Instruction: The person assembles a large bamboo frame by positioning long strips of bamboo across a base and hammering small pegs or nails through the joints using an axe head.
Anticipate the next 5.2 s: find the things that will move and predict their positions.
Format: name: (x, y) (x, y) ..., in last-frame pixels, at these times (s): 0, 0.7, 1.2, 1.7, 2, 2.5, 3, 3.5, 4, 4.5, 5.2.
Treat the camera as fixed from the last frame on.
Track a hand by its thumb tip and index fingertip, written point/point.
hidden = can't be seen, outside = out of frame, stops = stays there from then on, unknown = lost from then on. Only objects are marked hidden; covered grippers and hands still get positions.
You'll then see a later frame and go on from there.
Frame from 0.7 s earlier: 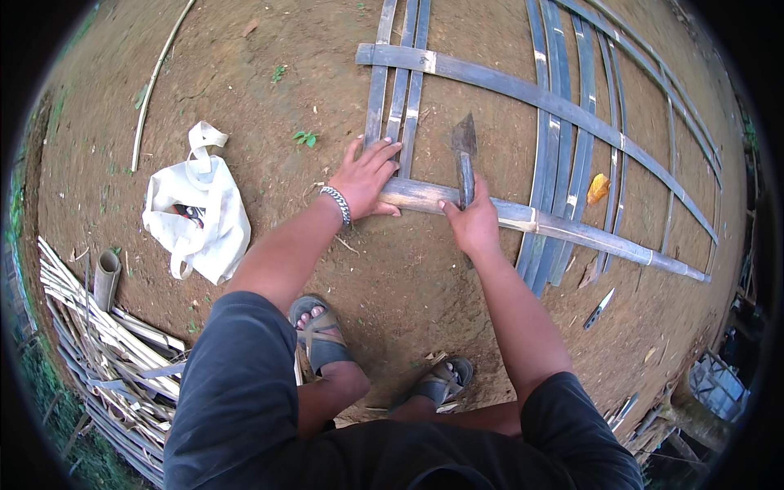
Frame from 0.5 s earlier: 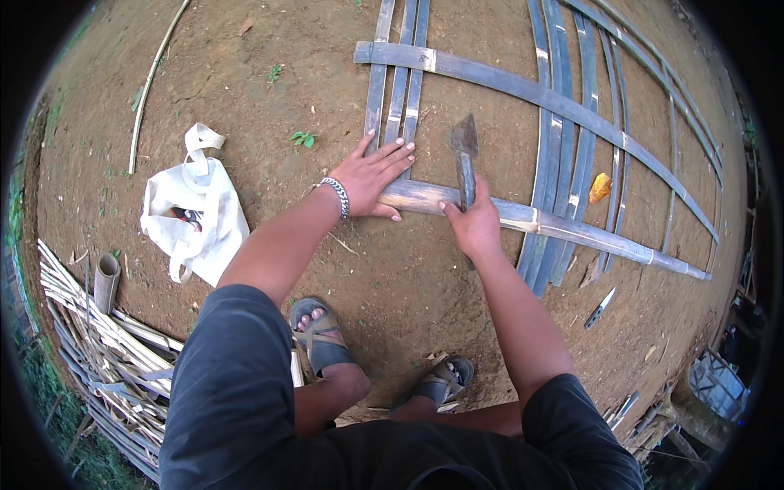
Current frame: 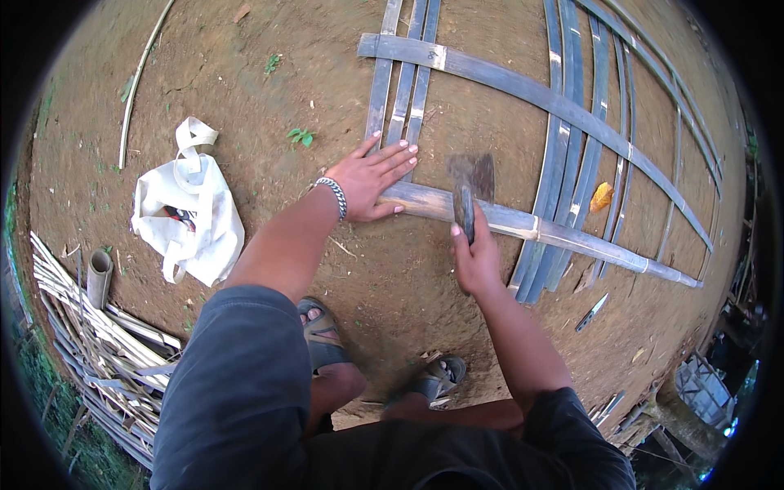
small axe with dark handle: (467, 194) (436, 221) (463, 227) (431, 224) (461, 237) (431, 221) (440, 227) (429, 222) (453, 220) (444, 219) (432, 215)
right hand: (452, 230)/(468, 202) (435, 259)/(445, 215) (440, 267)/(454, 223) (437, 264)/(448, 223) (439, 267)/(452, 228) (435, 264)/(446, 223) (433, 264)/(443, 224) (435, 260)/(442, 219) (438, 259)/(451, 218) (440, 254)/(452, 214) (439, 251)/(449, 215)

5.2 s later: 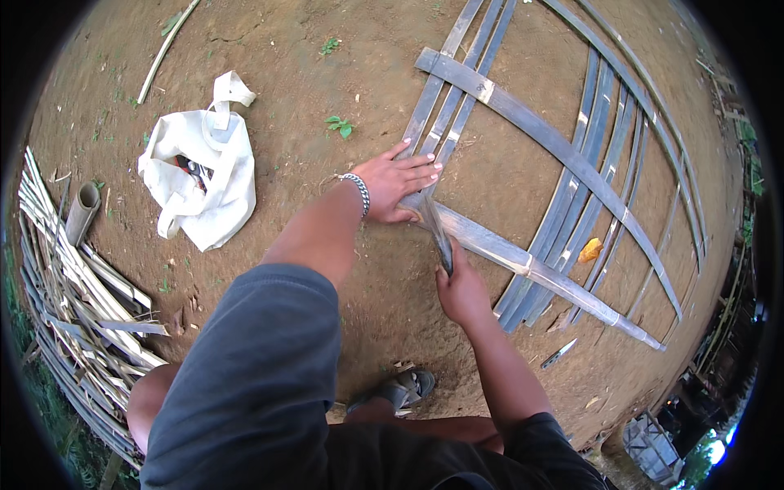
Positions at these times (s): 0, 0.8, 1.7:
small axe with dark handle: (437, 232) (441, 288) (443, 283)
right hand: (439, 267)/(454, 235) (452, 322)/(465, 295) (409, 196)/(422, 192)

